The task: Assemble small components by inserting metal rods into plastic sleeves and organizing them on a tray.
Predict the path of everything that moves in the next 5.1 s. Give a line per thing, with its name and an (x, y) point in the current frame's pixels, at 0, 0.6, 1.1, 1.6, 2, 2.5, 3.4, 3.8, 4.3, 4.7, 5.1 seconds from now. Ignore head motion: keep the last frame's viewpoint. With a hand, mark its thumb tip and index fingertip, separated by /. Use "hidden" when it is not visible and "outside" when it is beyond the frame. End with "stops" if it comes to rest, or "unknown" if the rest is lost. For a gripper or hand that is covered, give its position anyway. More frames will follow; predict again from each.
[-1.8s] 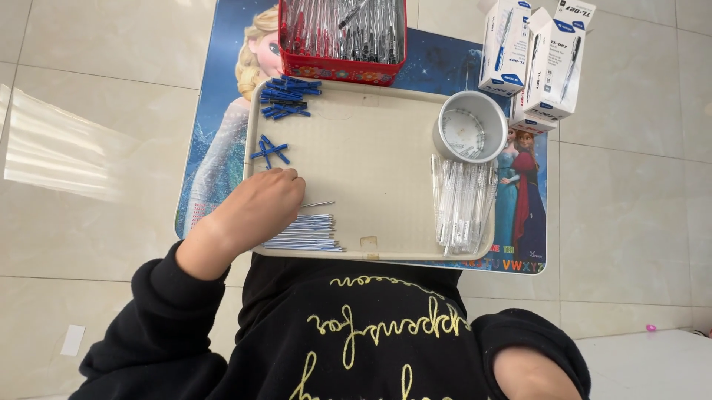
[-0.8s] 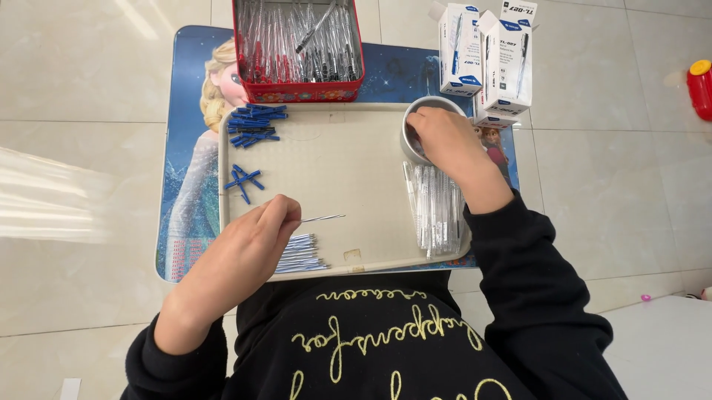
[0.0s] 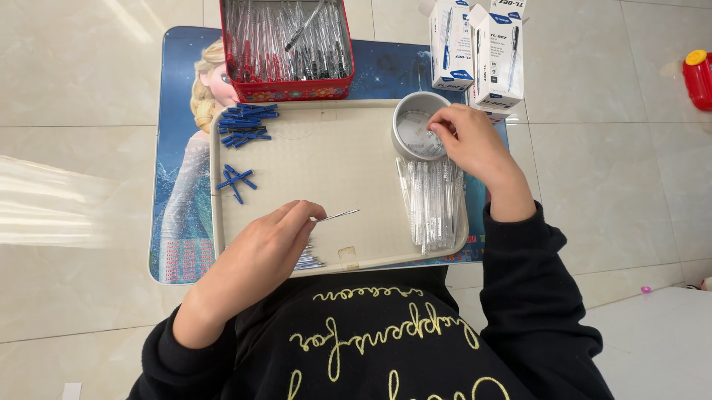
thin pen refill: (328, 218) (328, 221) (399, 172) (406, 184) (398, 184) (376, 189) (399, 202) (396, 203) (360, 196) (346, 200) (316, 191)
small metal spring: (429, 130) (431, 119) (436, 148) (435, 178) (420, 179) (401, 181) (417, 180) (415, 181) (375, 180) (361, 185) (343, 185)
left hand: (306, 226)/(317, 219) (305, 228)/(320, 222) (425, 186)/(417, 177) (427, 185)/(429, 187) (411, 182)/(413, 184) (396, 191)/(397, 195) (387, 214)/(403, 234) (386, 213)/(402, 232) (355, 207)/(372, 217) (337, 211)/(355, 221) (307, 189)/(315, 178)
right hand: (436, 125)/(427, 130) (433, 115)/(430, 107) (439, 156)/(437, 139) (438, 177)/(434, 175) (451, 136)/(448, 140) (403, 185)/(391, 173) (428, 165)/(420, 160) (425, 168)/(416, 163) (410, 186)/(411, 172) (397, 191)/(403, 189) (385, 195)/(386, 188)

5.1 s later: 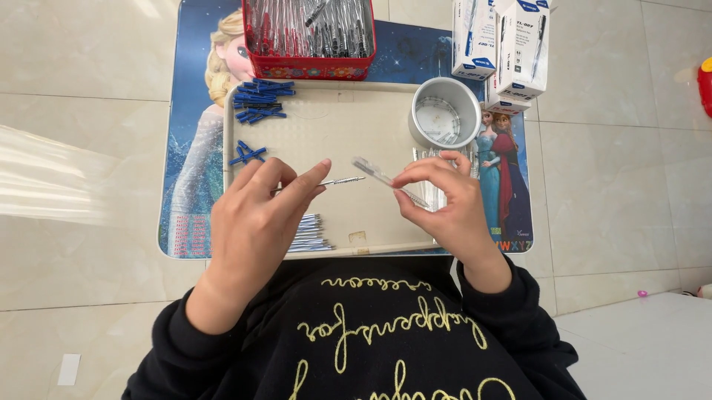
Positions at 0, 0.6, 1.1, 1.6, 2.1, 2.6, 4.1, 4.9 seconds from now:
clear pen barrel: (390, 183) (382, 191) (446, 159) (425, 170) (409, 164) (401, 168) (389, 202) (389, 199)
black pen plunger: (264, 107) (264, 107) (264, 107) (273, 106) (282, 105) (291, 104) (370, 195) (363, 193)
left hand: (316, 180)/(325, 169) (290, 172)/(325, 161) (246, 128)/(245, 119) (261, 110)/(259, 107) (261, 113)/(257, 111) (283, 110)/(279, 109) (333, 191)/(357, 196) (333, 193)/(335, 181)
right hand: (394, 191)/(396, 184) (394, 194)/(392, 193) (436, 181)/(440, 162) (423, 185)/(424, 172) (412, 186)/(413, 172) (408, 188)/(407, 174) (394, 208)/(390, 199) (394, 203)/(393, 194)

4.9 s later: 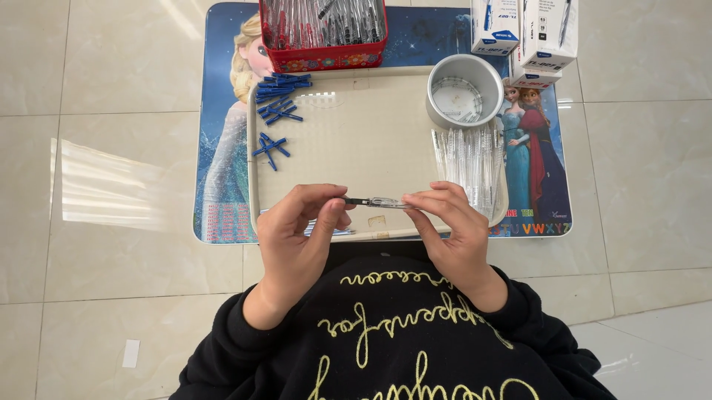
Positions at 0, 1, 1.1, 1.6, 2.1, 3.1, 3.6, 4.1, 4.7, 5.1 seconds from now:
clear pen barrel: (398, 204) (393, 206) (392, 205) (359, 79) hidden hidden hidden hidden hidden hidden
black pen plunger: (358, 201) (378, 203) (378, 203) (343, 99) hidden hidden hidden hidden hidden hidden
left hand: (340, 201)/(342, 189) (364, 202)/(365, 193) (364, 202)/(366, 194) (336, 116)/(332, 112) (368, 0)/outside (334, 11)/(322, 36) (355, 16)/(347, 18) (280, 182)/(281, 174) (290, 210)/(289, 210) (291, 211)/(290, 208)
right hand: (406, 208)/(403, 200) (406, 211)/(395, 200) (408, 210)/(394, 201) (439, 193)/(452, 164) (470, 180)/(472, 164) (472, 178)/(471, 167) (465, 179)/(462, 170) (449, 175)/(452, 166) (430, 170)/(438, 173) (457, 129)/(462, 131)

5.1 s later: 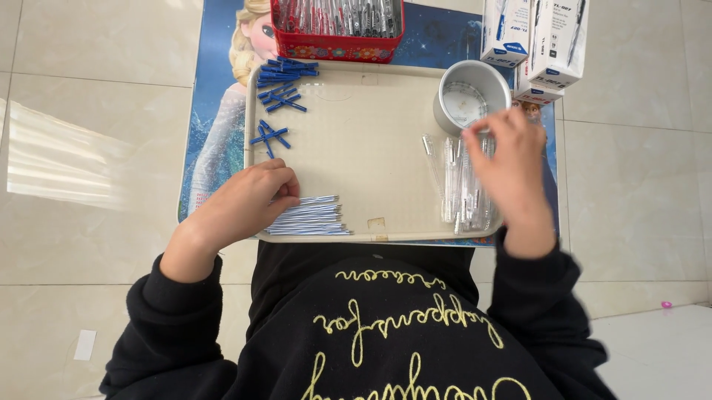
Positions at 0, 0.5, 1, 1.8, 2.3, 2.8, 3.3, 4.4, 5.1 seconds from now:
thin pen refill: hidden (303, 201) (302, 190) (413, 217) (402, 215) (387, 208) (362, 185) hidden hidden
small metal spring: hidden hidden hidden (442, 195) (425, 198) (413, 189) (392, 177) hidden hidden
clear pen barrel: (434, 171) (434, 171) (434, 171) (434, 171) (434, 171) (427, 166) (445, 176) (421, 183) (421, 189)
left hand: (292, 202)/(291, 199) (299, 200)/(288, 202) (293, 193)/(283, 197) (388, 237)/(409, 220) (380, 234)/(400, 216) (364, 229)/(382, 212) (338, 192)/(355, 186) (331, 224)/(335, 171) (286, 137)/(285, 131)
right hand: (467, 132)/(471, 134) (475, 95)/(475, 90) (484, 80)/(479, 81) (455, 187)/(446, 182) (433, 192)/(428, 177) (427, 169)/(433, 170) (435, 175)/(439, 169) (421, 194)/(427, 187) (413, 193)/(417, 186)

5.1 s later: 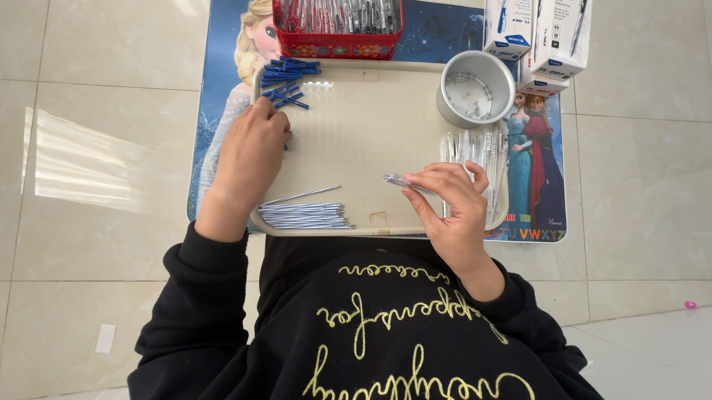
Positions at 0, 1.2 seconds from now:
clear pen barrel: (411, 183) (396, 187)
left hand: (281, 136)/(281, 130) (365, 174)/(359, 161)

